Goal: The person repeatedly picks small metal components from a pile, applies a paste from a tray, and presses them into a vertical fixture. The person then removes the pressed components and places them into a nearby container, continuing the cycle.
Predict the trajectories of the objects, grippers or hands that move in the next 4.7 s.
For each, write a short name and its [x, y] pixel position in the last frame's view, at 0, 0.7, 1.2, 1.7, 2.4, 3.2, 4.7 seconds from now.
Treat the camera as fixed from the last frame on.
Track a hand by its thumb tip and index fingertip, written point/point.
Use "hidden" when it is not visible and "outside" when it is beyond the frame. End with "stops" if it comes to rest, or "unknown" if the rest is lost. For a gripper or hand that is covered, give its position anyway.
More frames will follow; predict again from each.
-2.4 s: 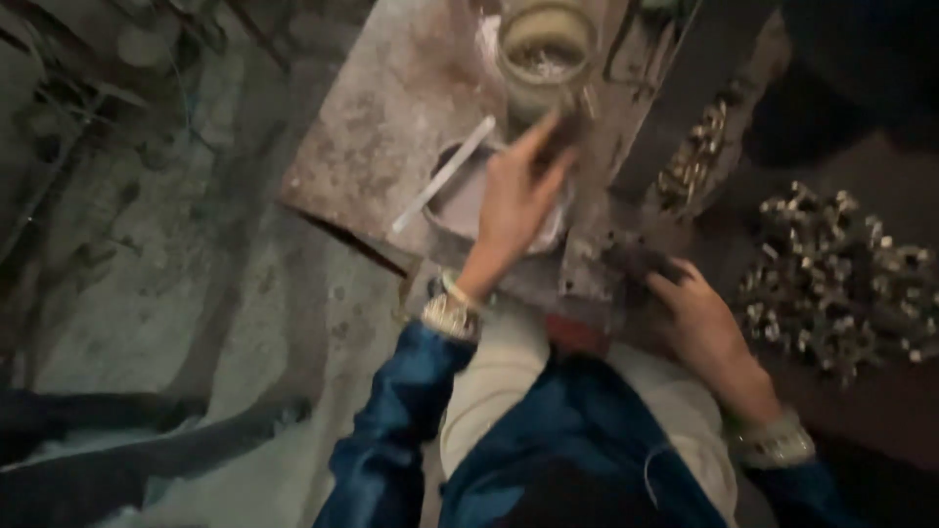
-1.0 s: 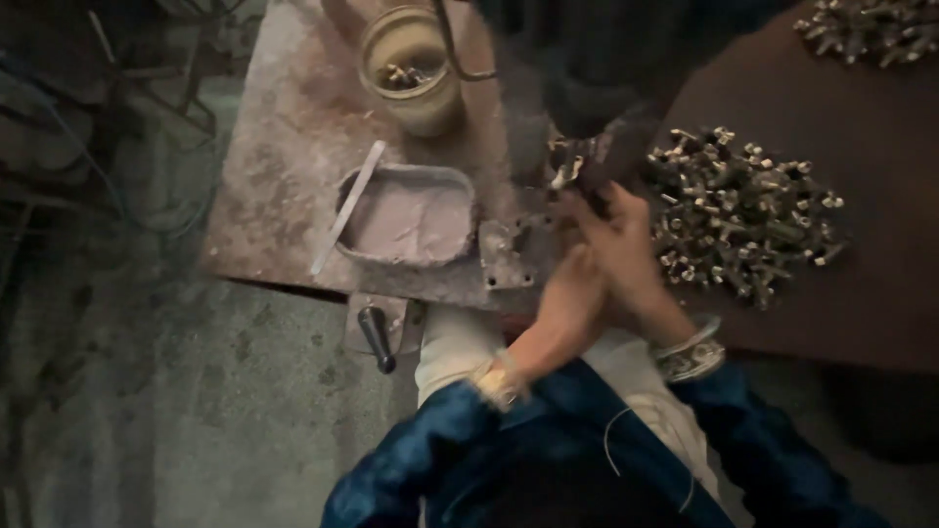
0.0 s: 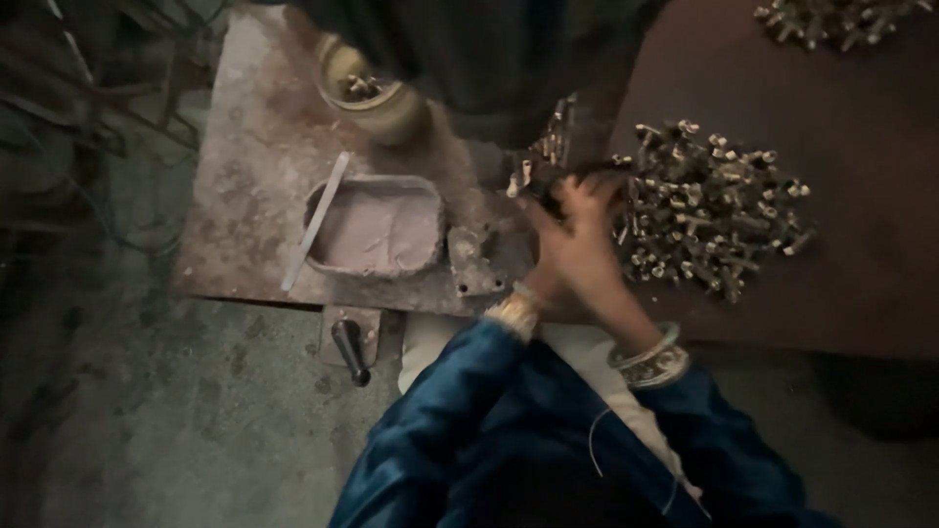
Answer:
dark metal die block: [546, 186] [544, 178] [547, 170] [560, 180] [579, 180] [559, 181] [555, 217]
small metal fitting: hidden [520, 272] [495, 274] [495, 274] [495, 274] [495, 274] hidden
small metal pin: hidden [559, 255] hidden hidden [450, 257] hidden hidden
left hand: [565, 204]/[594, 182] [537, 297]/[548, 271] [604, 223]/[604, 223] [507, 297]/[508, 283] [434, 259]/[437, 249] [490, 273]/[478, 252] [493, 257]/[495, 227]
right hand: [531, 203]/[537, 179] [547, 202]/[538, 189] [541, 197]/[532, 191] [557, 206]/[554, 210] [578, 200]/[585, 189] [558, 194]/[559, 187] [547, 254]/[547, 249]

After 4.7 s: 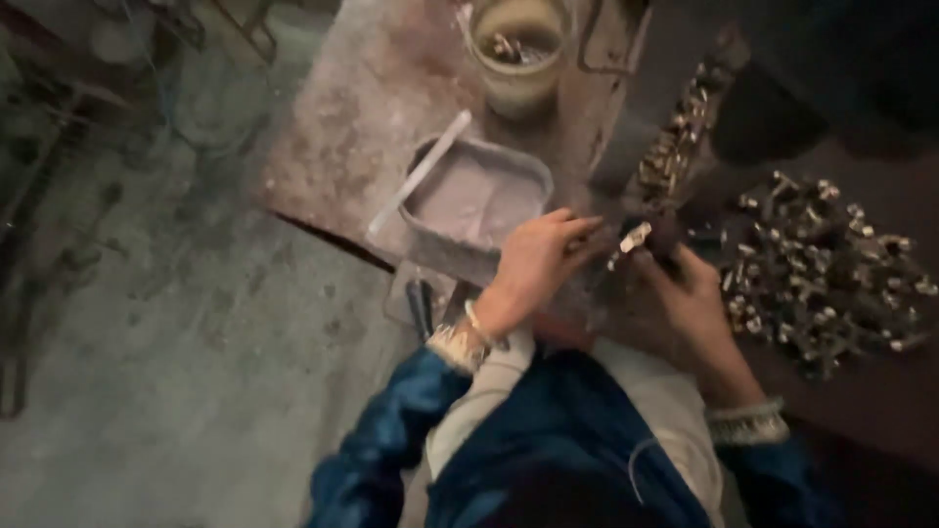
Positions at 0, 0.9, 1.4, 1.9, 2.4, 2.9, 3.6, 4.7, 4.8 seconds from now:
dark metal die block: [654, 239] [665, 202] [666, 195] [657, 190] [664, 193] [672, 207] [692, 212] [675, 208] [678, 202]
small metal pin: hidden hidden hidden hidden hidden [640, 309] [516, 247] hidden hidden
left hand: [589, 262]/[600, 232] [652, 227]/[641, 183] [667, 311]/[665, 292] [592, 299]/[590, 267] [675, 250]/[691, 245] [632, 314]/[643, 288] [510, 246]/[515, 236] [574, 267]/[580, 252] [573, 264]/[585, 241]
right hand: [637, 274]/[634, 268] [660, 225]/[653, 204] [643, 214]/[635, 196] [652, 221]/[636, 206] [644, 208]/[640, 194] [663, 218]/[657, 202] [683, 241]/[684, 244] [677, 229]/[692, 218] [671, 225]/[676, 208]

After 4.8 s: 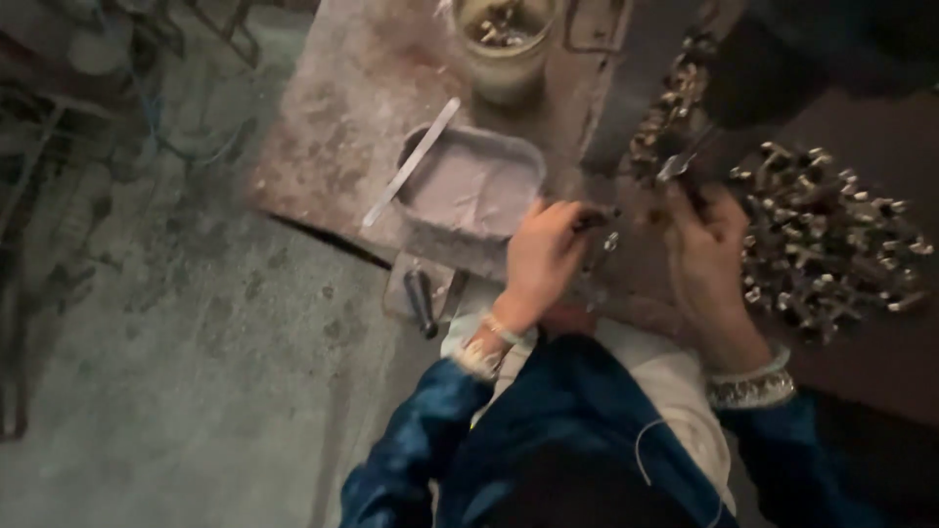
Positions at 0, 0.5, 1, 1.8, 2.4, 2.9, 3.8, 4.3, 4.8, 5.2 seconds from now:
dark metal die block: [682, 170] [676, 170] [664, 202] [631, 243] [669, 167] [665, 157] [672, 153] [690, 184] [699, 172] [697, 176]
small metal fitting: hidden hidden hidden hidden hidden [666, 304] [610, 239] stops
left hand: [577, 240]/[589, 216] [567, 258]/[562, 226] [613, 236]/[651, 188] [567, 221]/[570, 195] [609, 223]/[616, 207] [657, 290]/[652, 259] [663, 290]/[668, 274] [551, 287]/[569, 257] [509, 223]/[515, 218] [508, 217]/[513, 210]
right hand: [676, 193]/[681, 176] [667, 189]/[663, 190] [658, 223]/[652, 203] [631, 270]/[625, 242] [676, 181]/[671, 159] [674, 188]/[655, 180] [669, 184]/[650, 172] [670, 207]/[669, 207] [687, 203]/[686, 224] [692, 206]/[703, 201]

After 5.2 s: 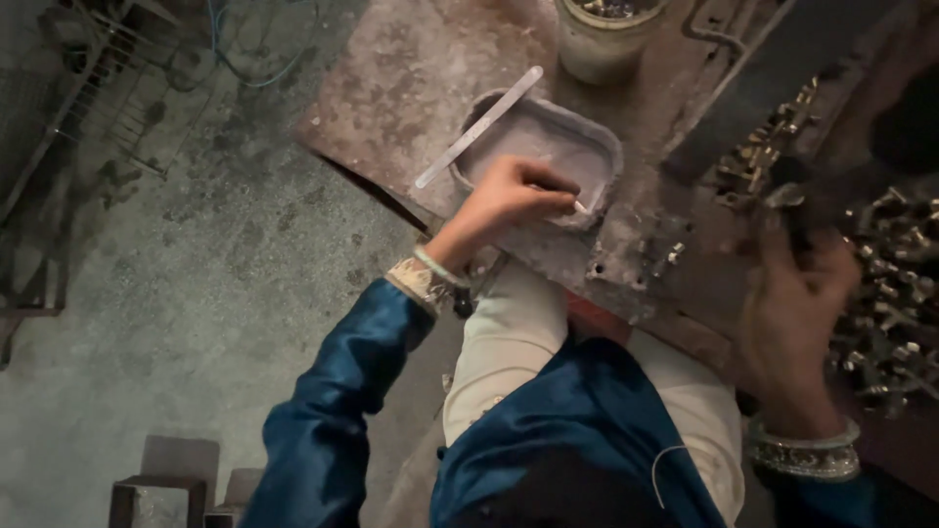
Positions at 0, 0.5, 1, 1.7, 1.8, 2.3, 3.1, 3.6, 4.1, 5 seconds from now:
dark metal die block: [789, 197] [792, 186] [796, 180] [783, 182] [769, 193] [739, 235] [675, 235] [772, 183] [756, 190] [777, 173]
small metal pin: [581, 207] [647, 274] [649, 260] [652, 239] [670, 224] hidden hidden hidden hidden hidden
left hand: [567, 200]/[573, 194] [632, 293]/[630, 277] [669, 234]/[645, 217] [647, 251]/[643, 214] [665, 237]/[662, 193] [666, 227]/[695, 200] [657, 278]/[653, 264] [751, 207]/[746, 164] [790, 219]/[843, 209] [660, 318]/[701, 292]
right hand: [774, 228]/[788, 226] [775, 208]/[779, 209] [772, 201]/[770, 197] [763, 207]/[757, 196] [749, 218]/[752, 205] [724, 253]/[722, 231] [705, 273]/[688, 239] [747, 211]/[754, 178] [743, 205]/[746, 178] [754, 207]/[735, 183]

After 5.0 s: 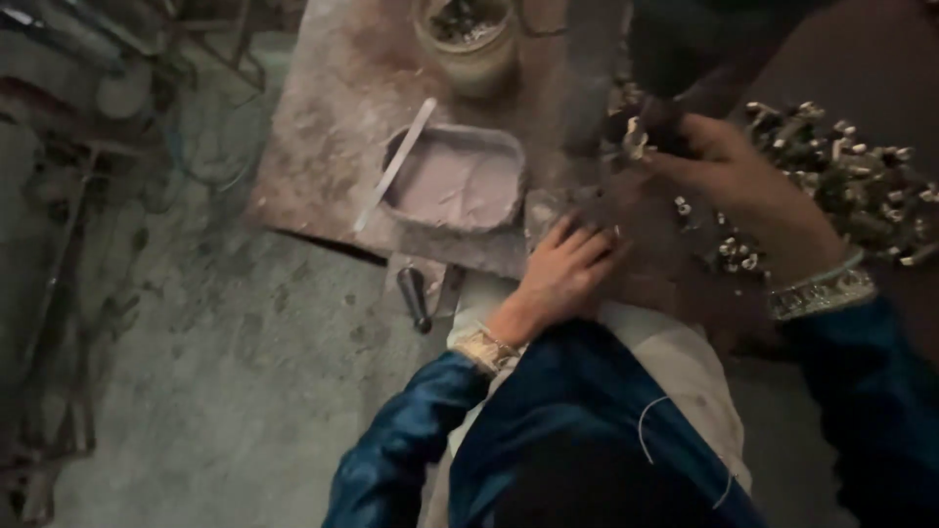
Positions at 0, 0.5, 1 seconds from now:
dark metal die block: [650, 135] [652, 140] [670, 158]
small metal fitting: [615, 233] [581, 235] [581, 235]
left hand: [601, 289]/[624, 254] [641, 225]/[642, 212] [504, 229]/[503, 218]
right hand: [640, 169]/[622, 153] [646, 164]/[632, 150] [663, 188]/[678, 185]

